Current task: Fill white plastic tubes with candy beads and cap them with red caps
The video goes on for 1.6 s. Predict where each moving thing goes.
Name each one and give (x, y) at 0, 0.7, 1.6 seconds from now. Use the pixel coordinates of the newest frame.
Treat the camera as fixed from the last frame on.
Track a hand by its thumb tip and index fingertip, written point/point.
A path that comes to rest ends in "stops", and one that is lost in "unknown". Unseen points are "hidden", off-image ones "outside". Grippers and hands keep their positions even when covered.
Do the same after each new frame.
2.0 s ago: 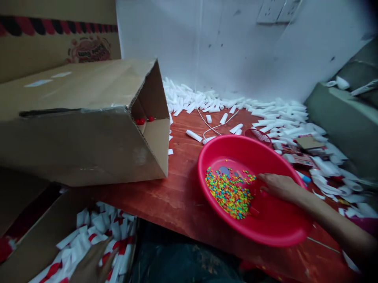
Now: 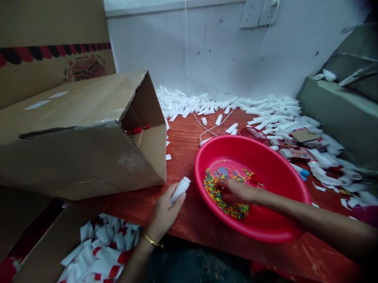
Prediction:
white plastic tube: (180, 189) (223, 183) (225, 185)
left hand: (183, 193)/(182, 184) (224, 190)/(225, 177) (226, 189)/(229, 176)
right hand: (226, 195)/(220, 192) (238, 185)/(231, 175) (237, 169)/(248, 196)

